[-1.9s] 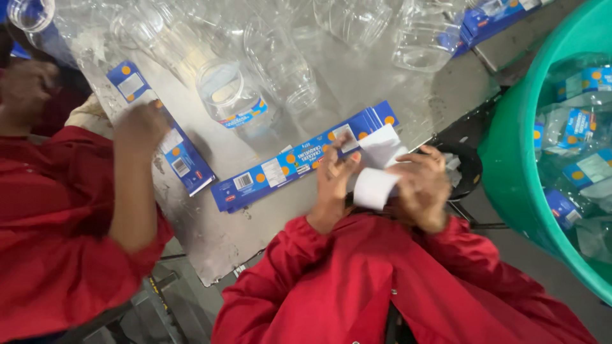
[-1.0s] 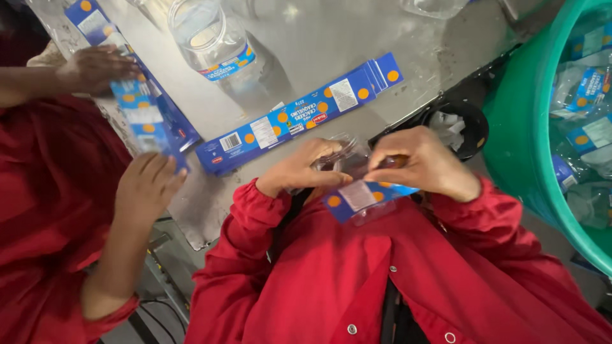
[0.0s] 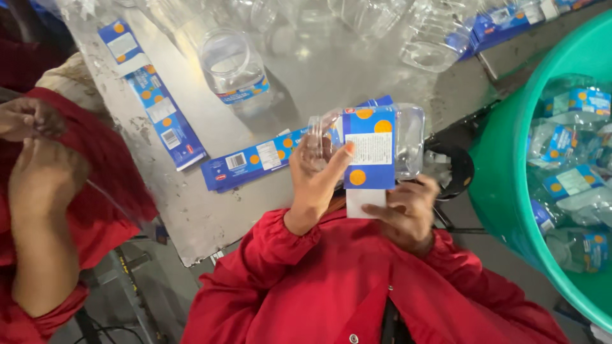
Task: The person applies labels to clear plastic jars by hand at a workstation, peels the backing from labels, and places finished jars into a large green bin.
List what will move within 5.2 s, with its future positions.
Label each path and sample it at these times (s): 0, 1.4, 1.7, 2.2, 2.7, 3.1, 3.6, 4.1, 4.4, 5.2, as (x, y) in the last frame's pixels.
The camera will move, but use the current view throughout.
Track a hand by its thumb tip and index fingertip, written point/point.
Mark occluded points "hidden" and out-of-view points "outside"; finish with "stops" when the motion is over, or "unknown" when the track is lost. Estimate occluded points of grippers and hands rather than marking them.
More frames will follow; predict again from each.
clear plastic jar: (368, 143) hidden (586, 105) stops
blue cracker label: (369, 153) hidden (582, 106) stops
blue cracker label: (287, 148) (298, 144) (312, 146) (481, 55) (327, 136) (339, 155) (372, 181) (363, 164) (358, 189) (366, 147)
left hand: (348, 148)/(340, 126) (333, 147)/(327, 122) (332, 144)/(326, 143) (341, 155)/(340, 126) (356, 180)/(360, 175) (350, 163)/(350, 162) (365, 184)/(362, 158) (325, 164)/(321, 148) (360, 178)/(365, 169) (352, 130)/(354, 125)

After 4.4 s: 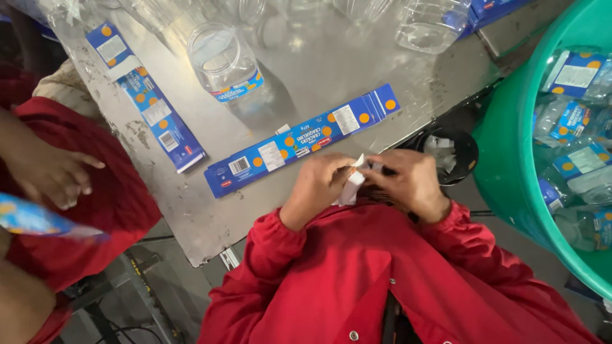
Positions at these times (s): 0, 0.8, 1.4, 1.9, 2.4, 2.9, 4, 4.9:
clear plastic jar: (361, 10) (361, 10) (361, 10) (345, 154) (338, 186) (380, 152) (365, 158) outside
blue cracker label: (351, 183) (356, 139) (464, 136) (470, 149) (356, 193) (376, 163) (382, 159) outside
left hand: (352, 172)/(356, 163) (341, 123)/(342, 117) (410, 42)/outside (316, 126)/(318, 131) (332, 190)/(342, 167) (347, 158)/(348, 126) (369, 171)/(349, 129) (336, 142)/(327, 110)
right hand: (367, 170)/(374, 157) (406, 165)/(419, 150) (488, 143)/(488, 139) (501, 135)/(495, 132) (376, 177)/(380, 164) (445, 140)/(422, 141) (385, 171)/(393, 159) (541, 136)/(550, 135)

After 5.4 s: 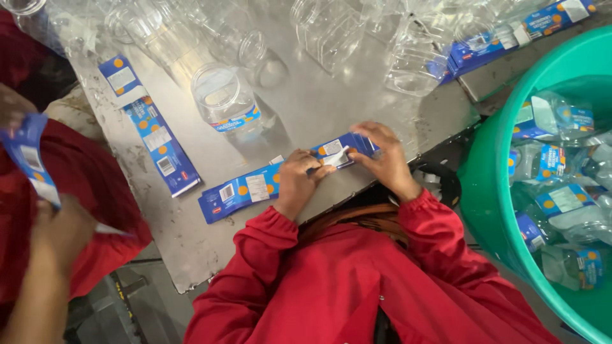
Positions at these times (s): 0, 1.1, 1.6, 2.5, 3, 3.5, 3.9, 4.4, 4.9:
clear plastic jar: (327, 34) (327, 34) (327, 34) (327, 34) (327, 34) (327, 34) (327, 34) (327, 34) (336, 13)
blue cracker label: (301, 172) (353, 166) (357, 168) (361, 192) (356, 181) (343, 214) (331, 180) (391, 181) (407, 195)
left hand: (330, 168)/(321, 165) (345, 192)/(345, 193) (346, 189)/(345, 190) (338, 186)/(332, 164) (311, 176)/(304, 166) (343, 203)/(344, 200) (323, 167)/(325, 163) (380, 142)/(377, 127) (372, 26)/outside
right hand: (354, 155)/(356, 134) (359, 182)/(354, 181) (353, 192)/(355, 185) (368, 195)/(367, 193) (403, 180)/(399, 176) (348, 200)/(351, 201) (418, 168)/(423, 177) (409, 173)/(407, 167) (424, 182)/(420, 177)

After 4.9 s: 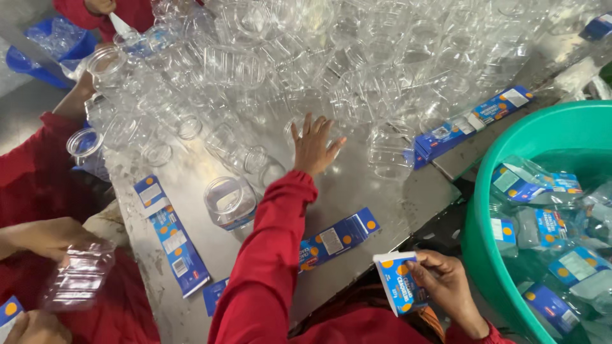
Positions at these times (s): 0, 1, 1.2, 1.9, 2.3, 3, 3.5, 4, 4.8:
clear plastic jar: (310, 137) (342, 300) (350, 315) (368, 266) (341, 254) (360, 272) (368, 266) (563, 254) (541, 198)
blue cracker label: (402, 282) (431, 294) (374, 319) (378, 267) (359, 254) (378, 266) (386, 261) (575, 251) (554, 199)
blue cracker label: (308, 253) (308, 253) (308, 253) (308, 253) (308, 253) (308, 253) (308, 253) (287, 269) (291, 263)
left hand: (341, 140)/(329, 122) (338, 299)/(345, 276) (341, 314)/(337, 296) (332, 282)/(329, 256) (322, 263)/(313, 254) (342, 301)/(326, 258) (364, 299)/(338, 259) (320, 264)/(315, 240) (315, 262)/(311, 246)
right hand: (414, 267)/(409, 261) (413, 277)/(410, 274) (365, 301)/(368, 294) (401, 257)/(395, 257) (354, 310)/(349, 310) (361, 309)/(365, 299) (376, 284)/(391, 237) (437, 261)/(433, 256) (342, 241)/(339, 236)

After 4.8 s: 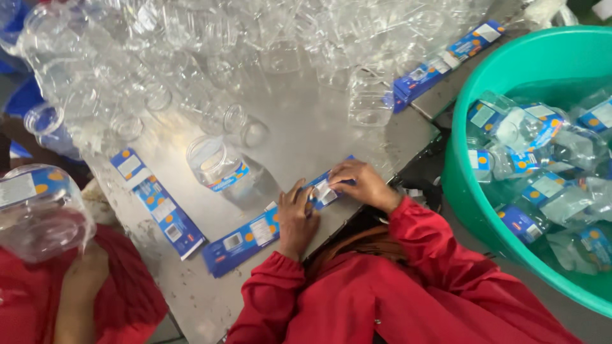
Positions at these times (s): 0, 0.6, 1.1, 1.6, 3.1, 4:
blue cracker label: (292, 210) (357, 218) (355, 194) (363, 179) (337, 225) (322, 200)
left hand: (315, 208)/(309, 192) (352, 222)/(351, 214) (346, 190)/(347, 190) (350, 181)/(350, 180) (334, 220)/(334, 215) (310, 184)/(315, 184)
right hand: (339, 184)/(336, 179) (358, 216)/(361, 209) (375, 177)/(366, 174) (374, 172)/(369, 171) (346, 216)/(349, 210) (410, 184)/(414, 184)

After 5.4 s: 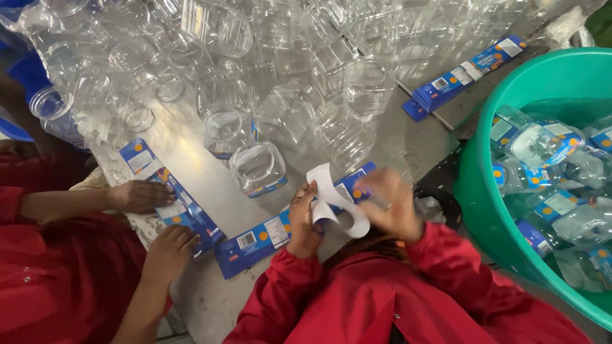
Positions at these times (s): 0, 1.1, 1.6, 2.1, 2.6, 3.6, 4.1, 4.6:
clear plastic jar: (342, 137) (315, 152) (363, 224) (372, 234) (393, 207) (377, 207) (411, 198) (565, 178)
blue cracker label: (335, 201) (412, 208) (450, 231) (370, 240) (386, 215) (386, 210) (429, 196) (569, 177)
clear jar with blue label: (258, 169) (258, 169) (258, 169) (258, 169) (258, 169) (258, 169) (258, 169) (263, 188)
left hand: (314, 186)/(319, 184) (313, 150)/(288, 128) (348, 216)/(346, 197) (353, 240)/(357, 208) (368, 210)/(363, 182) (375, 222)/(353, 186) (371, 232)/(369, 213) (249, 161)/(251, 155)
right hand: (356, 206)/(356, 184) (437, 206)/(432, 198) (450, 211)/(450, 208) (414, 218)/(419, 203) (437, 193)/(422, 196) (392, 220)/(398, 210) (441, 203)/(446, 169) (418, 203)/(431, 176)

